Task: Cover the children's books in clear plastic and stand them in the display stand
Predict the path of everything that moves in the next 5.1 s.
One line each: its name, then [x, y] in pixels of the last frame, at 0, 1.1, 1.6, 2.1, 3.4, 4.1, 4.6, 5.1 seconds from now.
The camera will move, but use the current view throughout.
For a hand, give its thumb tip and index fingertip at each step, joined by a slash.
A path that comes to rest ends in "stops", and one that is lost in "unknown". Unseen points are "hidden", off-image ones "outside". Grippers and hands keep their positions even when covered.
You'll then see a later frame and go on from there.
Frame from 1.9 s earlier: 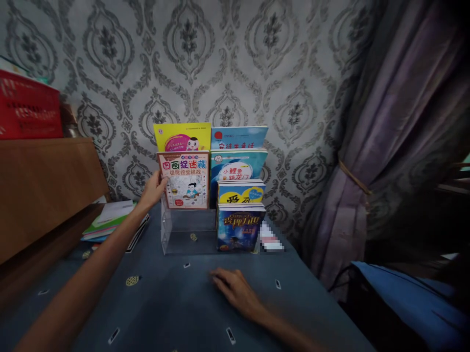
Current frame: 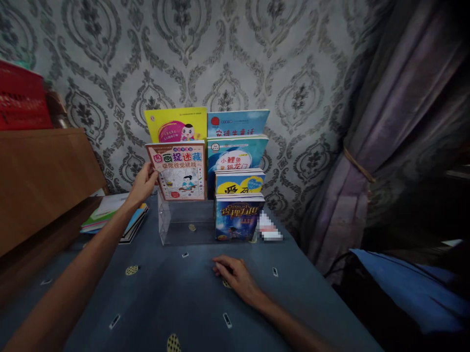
thin white booklet with gray markings: [111, 204] [111, 204] [111, 204] [111, 204] [111, 204] [122, 203] [118, 209] [184, 298]
left hand: [159, 172]/[160, 167] [163, 170]/[162, 165] [162, 170]/[161, 167] [161, 171]/[161, 167] [130, 206]/[121, 201] [131, 216]/[122, 204] [121, 224]/[124, 224] [163, 259]/[166, 254]

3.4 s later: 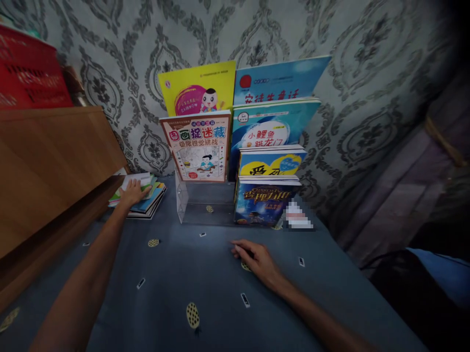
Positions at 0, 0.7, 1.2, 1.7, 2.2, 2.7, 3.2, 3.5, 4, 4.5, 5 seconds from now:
thin white booklet with gray markings: [137, 180] [143, 182] [139, 188] [209, 280] [219, 286] [232, 277] [228, 275] [233, 276] [239, 278] [248, 281] [249, 281]
left hand: [149, 186]/[140, 181] [150, 196]/[142, 184] [141, 203]/[144, 202] [181, 238]/[184, 233] [190, 269]/[190, 244] [215, 266]/[223, 253] [204, 263]/[209, 252] stops
right hand: [234, 246]/[227, 245] [234, 245]/[227, 244] [234, 246]/[227, 246] [235, 248]/[227, 247] [233, 258]/[224, 255] [222, 281]/[215, 263] [232, 278]/[227, 256] [242, 275]/[238, 255] stops

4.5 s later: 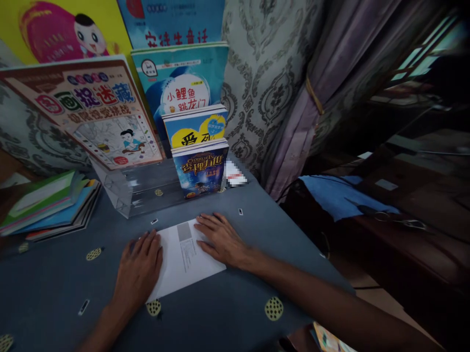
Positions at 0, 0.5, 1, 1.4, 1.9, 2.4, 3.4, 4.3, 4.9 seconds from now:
thin white booklet with gray markings: [184, 256] [183, 256] [180, 259] [158, 274] [158, 270] [159, 268] [156, 263] [158, 265] [156, 268]
left hand: [159, 249]/[160, 236] [160, 248]/[160, 236] [155, 247]/[162, 234] [159, 250]/[171, 234] [165, 248]/[174, 238] [140, 241]/[145, 230] [168, 307]/[193, 294] [122, 285]/[140, 264] [124, 346]/[138, 320]
right hand: [198, 242]/[192, 228] [198, 242]/[193, 229] [197, 242]/[193, 233] [187, 273]/[180, 271] [168, 237]/[156, 228] [174, 232]/[166, 222] [173, 233]/[169, 223] [174, 236]/[169, 224] [175, 244]/[168, 234]

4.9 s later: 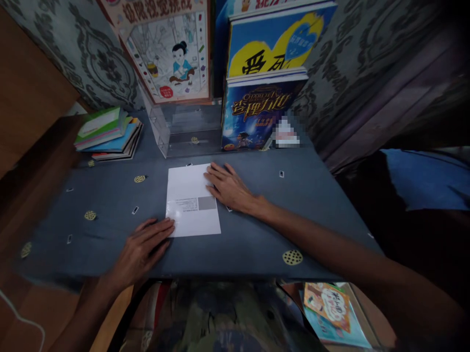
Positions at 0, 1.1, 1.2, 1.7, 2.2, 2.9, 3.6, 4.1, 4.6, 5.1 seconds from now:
thin white booklet with gray markings: [192, 199] [198, 212] [203, 223] [210, 220] [199, 185] [207, 201] stops
left hand: [166, 239]/[178, 227] [178, 264]/[184, 242] [180, 275]/[189, 253] [167, 238]/[184, 235] [169, 139]/[171, 135] [185, 180]/[189, 172] [194, 182]/[201, 174] [225, 235]/[241, 231] [184, 216]/[192, 210] [185, 231]/[193, 224]
right hand: [209, 187]/[202, 177] [227, 274]/[213, 248] [235, 285]/[219, 266] [243, 238]/[227, 232] [226, 184]/[231, 195] [193, 187]/[184, 174] [222, 175]/[210, 166] [218, 180]/[211, 167] [218, 181]/[211, 168] [192, 232]/[185, 211]

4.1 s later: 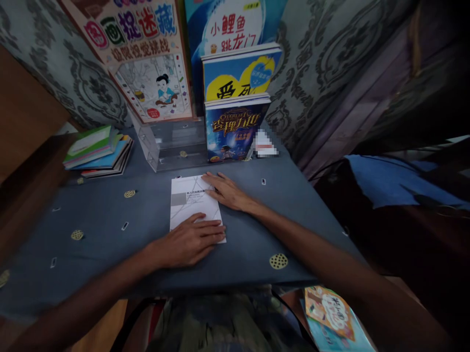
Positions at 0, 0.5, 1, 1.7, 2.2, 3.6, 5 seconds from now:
thin white booklet with gray markings: [195, 208] [196, 210] [195, 209] [195, 212] [196, 212] [169, 156] [128, 30]
left hand: [212, 244]/[228, 239] [173, 229]/[181, 221] [174, 243]/[182, 235] [175, 197]/[175, 185] [171, 186]/[166, 183] [159, 167]/[160, 165] [101, 72]/[106, 79]
right hand: [206, 191]/[199, 178] [206, 192]/[199, 179] [182, 244]/[174, 223] [214, 229]/[208, 205] [215, 228]/[207, 204] [190, 172]/[185, 169] [170, 52]/[170, 57]

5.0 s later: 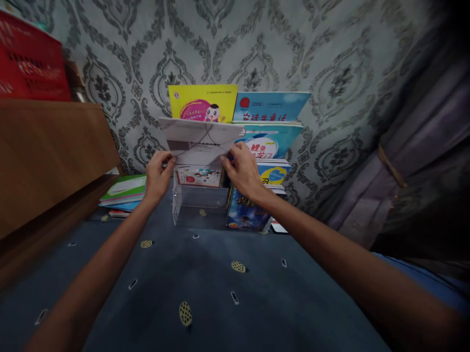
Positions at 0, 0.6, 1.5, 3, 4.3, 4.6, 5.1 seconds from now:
thin white booklet with gray markings: [201, 144] [201, 152] [194, 162] [197, 159] stops
right hand: [222, 157]/[221, 159] [228, 157]/[223, 161] [226, 150]/[224, 144] [220, 151]/[219, 153] [224, 146]/[221, 146] stops

